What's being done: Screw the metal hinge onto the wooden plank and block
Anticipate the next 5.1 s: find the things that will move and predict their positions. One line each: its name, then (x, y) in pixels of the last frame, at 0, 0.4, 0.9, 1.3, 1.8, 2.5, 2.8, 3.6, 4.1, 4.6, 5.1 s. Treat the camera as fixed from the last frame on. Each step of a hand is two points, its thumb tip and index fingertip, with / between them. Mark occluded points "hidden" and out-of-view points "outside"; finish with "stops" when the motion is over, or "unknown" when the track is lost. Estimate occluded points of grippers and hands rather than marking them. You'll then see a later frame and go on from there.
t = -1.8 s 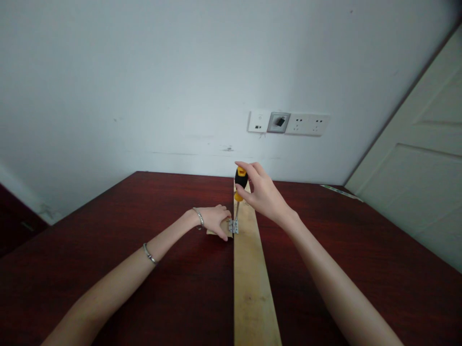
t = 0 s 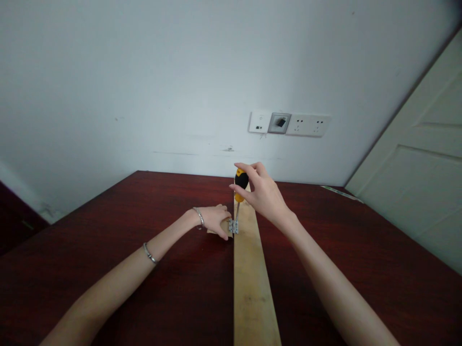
yellow and black screwdriver: (239, 192) (239, 192) (243, 190) (254, 199) (252, 215) stops
left hand: (228, 242)/(229, 223) (228, 242)/(229, 223) (228, 242)/(229, 223) (227, 243)/(229, 222) (226, 244)/(231, 217) (233, 225)/(232, 220) stops
right hand: (236, 185)/(236, 165) (237, 185)/(235, 165) (245, 179)/(245, 156) (253, 179)/(252, 170) (247, 195)/(246, 193) stops

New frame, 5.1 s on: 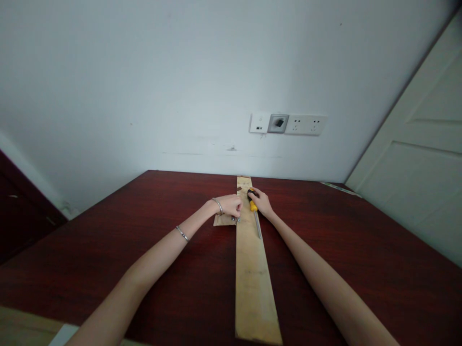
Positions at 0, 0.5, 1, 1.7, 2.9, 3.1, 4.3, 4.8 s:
left hand: (236, 216)/(237, 215) (237, 213)/(237, 212) (237, 212)/(238, 211) (238, 211)/(239, 210) (237, 214)/(238, 209) (238, 214)/(238, 208) (224, 214)/(221, 211) (229, 217)/(226, 214)
right hand: (249, 193)/(248, 189) (250, 193)/(248, 189) (250, 193)/(249, 189) (250, 193)/(248, 189) (249, 193)/(249, 189) (248, 194)/(248, 190) (246, 194)/(243, 191) (241, 208)/(236, 210)

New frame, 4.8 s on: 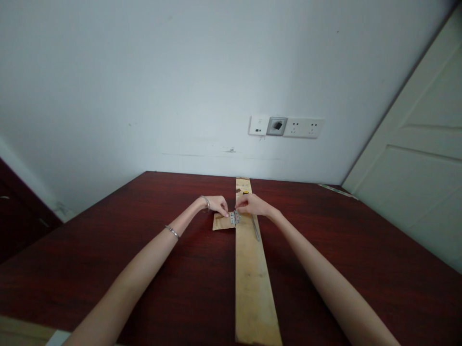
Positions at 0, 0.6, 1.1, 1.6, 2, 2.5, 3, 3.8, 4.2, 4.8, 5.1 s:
yellow and black screwdriver: (255, 219) (255, 219) (255, 219) (255, 219) (255, 219) (255, 219) (255, 219) (255, 219) (255, 219) (255, 219) (247, 209)
small silver screw: (236, 210) (235, 212) (235, 212) (236, 212) (236, 211) (238, 208) (231, 212) (224, 213) (204, 198) (162, 195) (161, 198)
left hand: (228, 219)/(225, 216) (229, 217)/(227, 214) (229, 216)/(227, 213) (229, 216)/(227, 212) (229, 217)/(228, 213) (230, 217)/(231, 212) (224, 214)/(224, 211) (219, 219)/(219, 218) (201, 197)/(201, 198) (163, 197)/(161, 196) (163, 200)/(160, 197)
right hand: (240, 210)/(235, 212) (239, 214)/(234, 213) (239, 215)/(235, 215) (238, 214)/(236, 214) (237, 214)/(237, 213) (238, 209)/(240, 209) (237, 211)/(231, 212) (252, 199)/(248, 200) (254, 195)/(250, 195) (250, 198)/(251, 193) (245, 201)/(249, 190)

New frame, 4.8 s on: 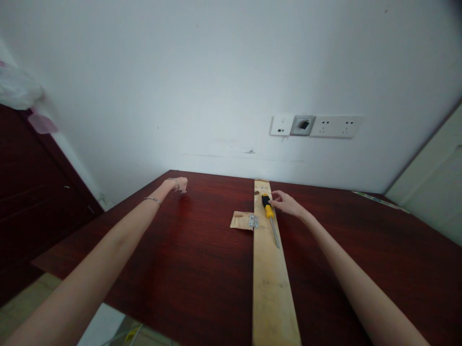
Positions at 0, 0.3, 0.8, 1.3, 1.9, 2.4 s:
yellow and black screwdriver: (270, 213) (270, 213) (272, 212) (272, 182) (265, 189) (263, 191)
left hand: (184, 194)/(182, 193) (184, 197)/(181, 193) (228, 188)/(229, 184) (244, 235)/(252, 214) stops
right hand: (269, 201)/(270, 195) (264, 204)/(269, 193) (266, 201)/(268, 192) (271, 175)/(287, 150) (262, 188)/(273, 161) (261, 189)/(271, 162)

